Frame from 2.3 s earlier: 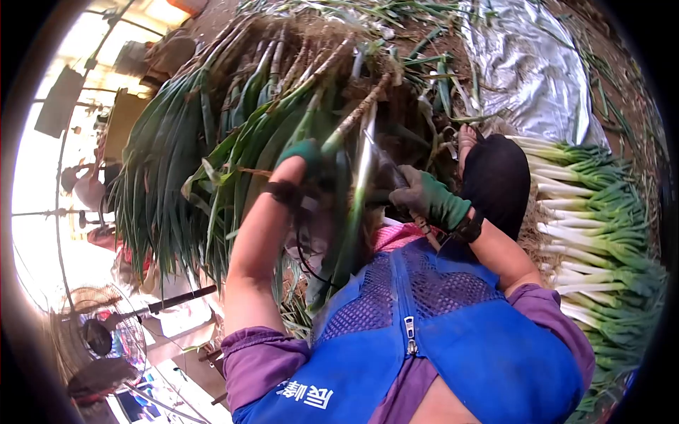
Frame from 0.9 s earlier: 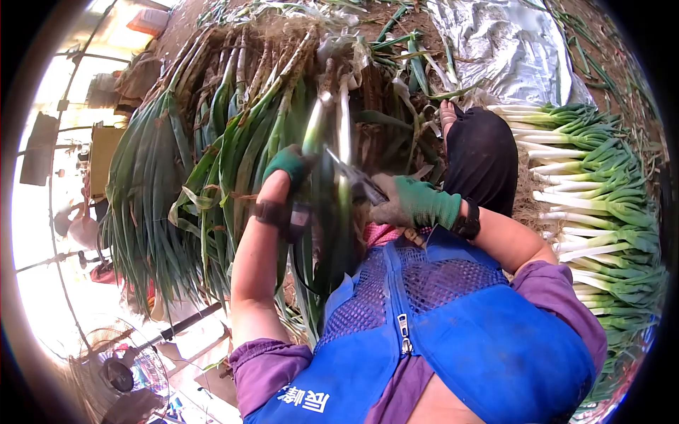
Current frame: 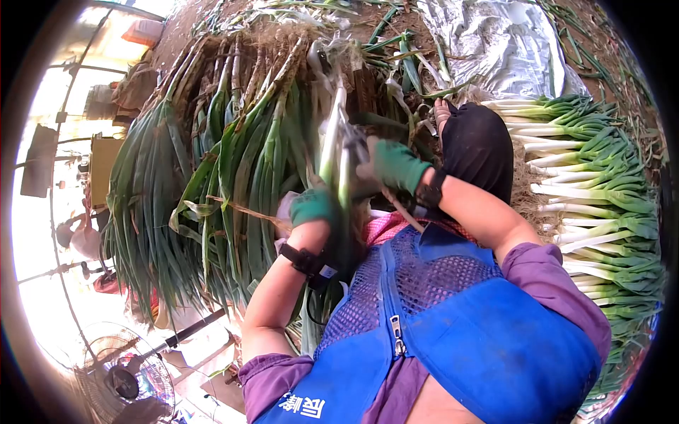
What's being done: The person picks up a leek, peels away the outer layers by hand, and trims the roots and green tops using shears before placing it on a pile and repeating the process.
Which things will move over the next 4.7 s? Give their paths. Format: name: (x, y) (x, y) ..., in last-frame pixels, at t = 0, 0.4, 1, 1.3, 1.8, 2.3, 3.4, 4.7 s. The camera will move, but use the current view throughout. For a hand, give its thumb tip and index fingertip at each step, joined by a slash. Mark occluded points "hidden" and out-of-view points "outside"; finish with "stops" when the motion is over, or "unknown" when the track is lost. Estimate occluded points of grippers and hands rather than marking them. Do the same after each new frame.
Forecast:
metal trimming tool with hose: (353, 143) (352, 124) (350, 163) (361, 148) (362, 147) (362, 146) (355, 136) (355, 139)
leek with long green leaves: (326, 178) (324, 173) (300, 152) (302, 158) (313, 146) stops
leek with long green leaves: (246, 119) (246, 119) (246, 119) (246, 119) (258, 122) (278, 117) (286, 136) (282, 137)
left hand: (328, 195)/(311, 184) (330, 196)/(314, 183) (304, 168)/(306, 163) (289, 162)/(283, 168) (257, 127)/(251, 123) (296, 119)/(292, 118) (319, 157)/(309, 151) (306, 192)/(295, 201)
right hand: (362, 171)/(373, 158) (354, 142)/(368, 139) (358, 187)/(368, 179) (369, 170)/(377, 164) (369, 171)/(377, 158) (371, 169)/(380, 161) (359, 158)/(369, 155) (365, 162)/(375, 151)

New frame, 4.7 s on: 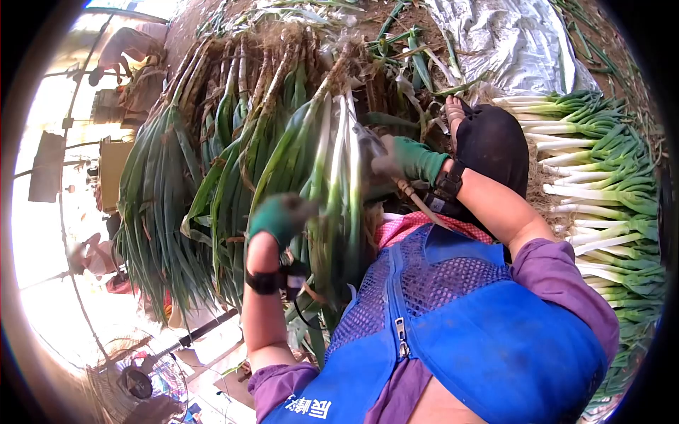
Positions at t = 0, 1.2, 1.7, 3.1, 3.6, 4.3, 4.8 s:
metal trimming tool with hose: (366, 143) (349, 151) (347, 129) (353, 122) (362, 120) (391, 114) hidden
leek with long green leaves: (292, 143) (309, 141) (310, 141) (319, 159) (322, 161) (291, 171) (331, 178)
left hand: (318, 199)/(307, 207) (323, 160)/(300, 139) (317, 151)/(297, 136) (323, 162)/(309, 171) (332, 171)/(319, 172) (292, 176)/(292, 182) (342, 204)/(325, 203)
right hand: (377, 167)/(387, 155) (358, 178)/(366, 169) (352, 154)/(363, 153) (357, 145)/(368, 145) (363, 139)/(373, 142) (385, 133)/(398, 120) (369, 93)/(368, 82)

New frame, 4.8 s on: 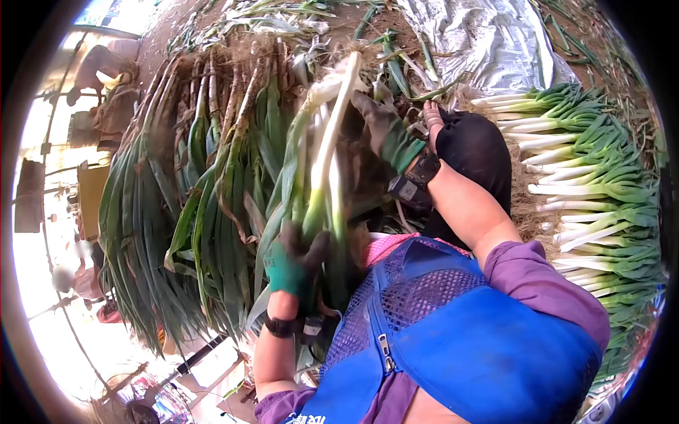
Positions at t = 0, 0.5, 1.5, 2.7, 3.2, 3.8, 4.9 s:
leek with long green leaves: (314, 212) (323, 213) (325, 215) (316, 245) (309, 214) (254, 222) hidden
outer leek layer with roots: (308, 106) (326, 90) (321, 104) (314, 182) (311, 211) (381, 83) hidden
left hand: (327, 235)/(310, 234) (331, 242)/(319, 235) (318, 233)/(324, 228) (308, 266)/(305, 248) (295, 278)/(283, 261) (266, 217)/(243, 199) (231, 69)/(204, 58)
right hand: (347, 112)/(346, 99) (366, 101)/(359, 92) (372, 128)/(368, 116) (330, 196)/(335, 205) (317, 265)/(312, 257) (475, 73)/(474, 61) (240, 36)/(246, 30)

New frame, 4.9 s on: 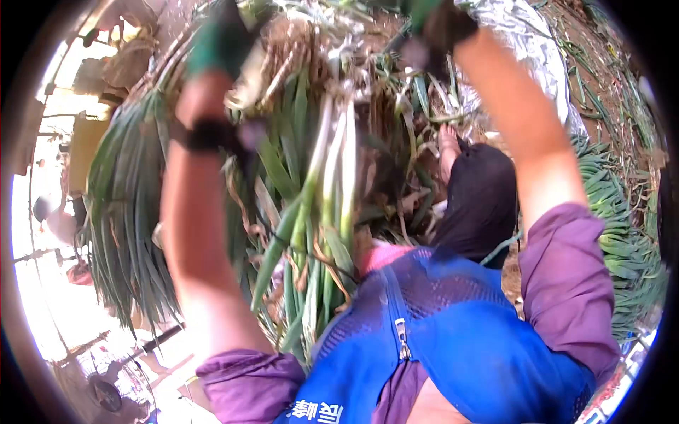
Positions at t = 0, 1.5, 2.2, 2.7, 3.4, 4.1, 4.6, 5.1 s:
leek with long green leaves: (309, 191) (311, 182) (304, 173) (329, 193) hidden hidden hidden hidden
bunch of peeled leeks: (335, 212) (333, 188) (327, 197) (339, 195) (289, 207) (298, 241) (275, 218) (290, 215)
handful of loose leek skins and leaves: hidden hidden hidden hidden (401, 164) (429, 80) (537, 160) (464, 8)
left hand: (290, 44)/(262, 24) (325, 193)/(317, 175) (318, 167)/(312, 178) (325, 179)/(322, 182) (311, 203)/(311, 192) (312, 257)/(316, 235) (292, 230)/(289, 224) (314, 226)/(299, 209)
right hand: (312, 13)/(316, 10) (352, 160)/(343, 167) (339, 166)/(330, 170) (369, 133)/(344, 132) (389, 159)/(365, 130) (445, 18)/(448, 20) (541, 171)/(540, 169) (481, 24)/(478, 18)

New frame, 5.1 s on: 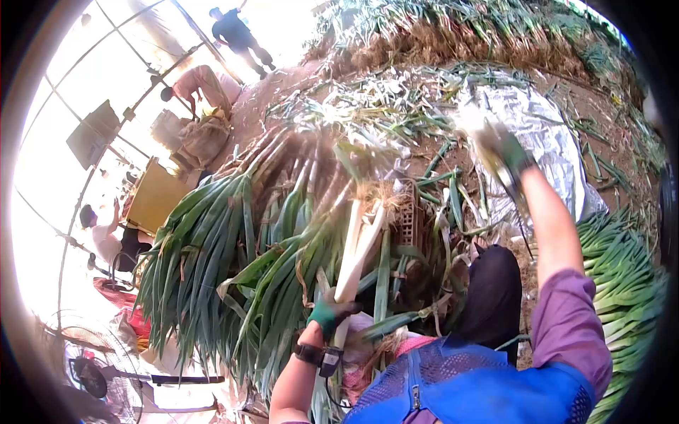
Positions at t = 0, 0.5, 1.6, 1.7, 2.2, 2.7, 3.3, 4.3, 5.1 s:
bunch of peeled leeks: (343, 297) (342, 295) (338, 283) (315, 280) (231, 287) (296, 269) (266, 262) (272, 255) (301, 265)
withered leek leaves: hidden hidden hidden hidden (331, 363) (301, 345) (319, 348) (298, 351) (334, 336)
left hand: (361, 305)/(350, 294) (360, 305)/(349, 297) (359, 290)/(351, 279) (337, 285)/(333, 278) (246, 284)/(242, 272) (315, 262)/(300, 257) (267, 230)/(255, 230) (275, 209)/(258, 206) (319, 246)/(308, 241)
right hand: (486, 144)/(486, 138) (427, 215)/(423, 210) (453, 149)/(450, 140) (436, 184)/(429, 171) (392, 254)/(392, 255) (313, 355)/(312, 347) (325, 361)/(325, 348) (307, 346)/(299, 345) (342, 347)/(331, 336)

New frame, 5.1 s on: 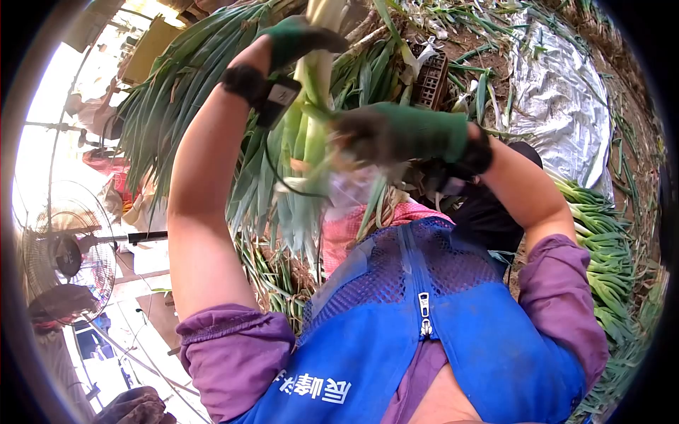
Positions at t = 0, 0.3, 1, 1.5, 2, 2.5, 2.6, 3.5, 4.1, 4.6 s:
bunch of peeled leeks: (316, 64) (218, 87) (210, 99) (425, 133) (536, 317) (550, 371) (554, 368) (571, 307) hidden hidden
withered leek leaves: (339, 143) (459, 183) hidden hidden hidden hidden hidden hidden hidden hidden
left hand: (346, 42)/(331, 43) (217, 51)/(229, 43) (220, 76)/(242, 62) (435, 161)/(448, 148) (397, 16)/(416, 11) (404, 145)/(403, 148) (394, 153)/(403, 151) (395, 126)/(390, 122) (384, 126)/(379, 111) (339, 74)/(331, 59)
right hand: (346, 158)/(334, 145) (486, 180)/(473, 173) outside (447, 106)/(436, 89) unknown

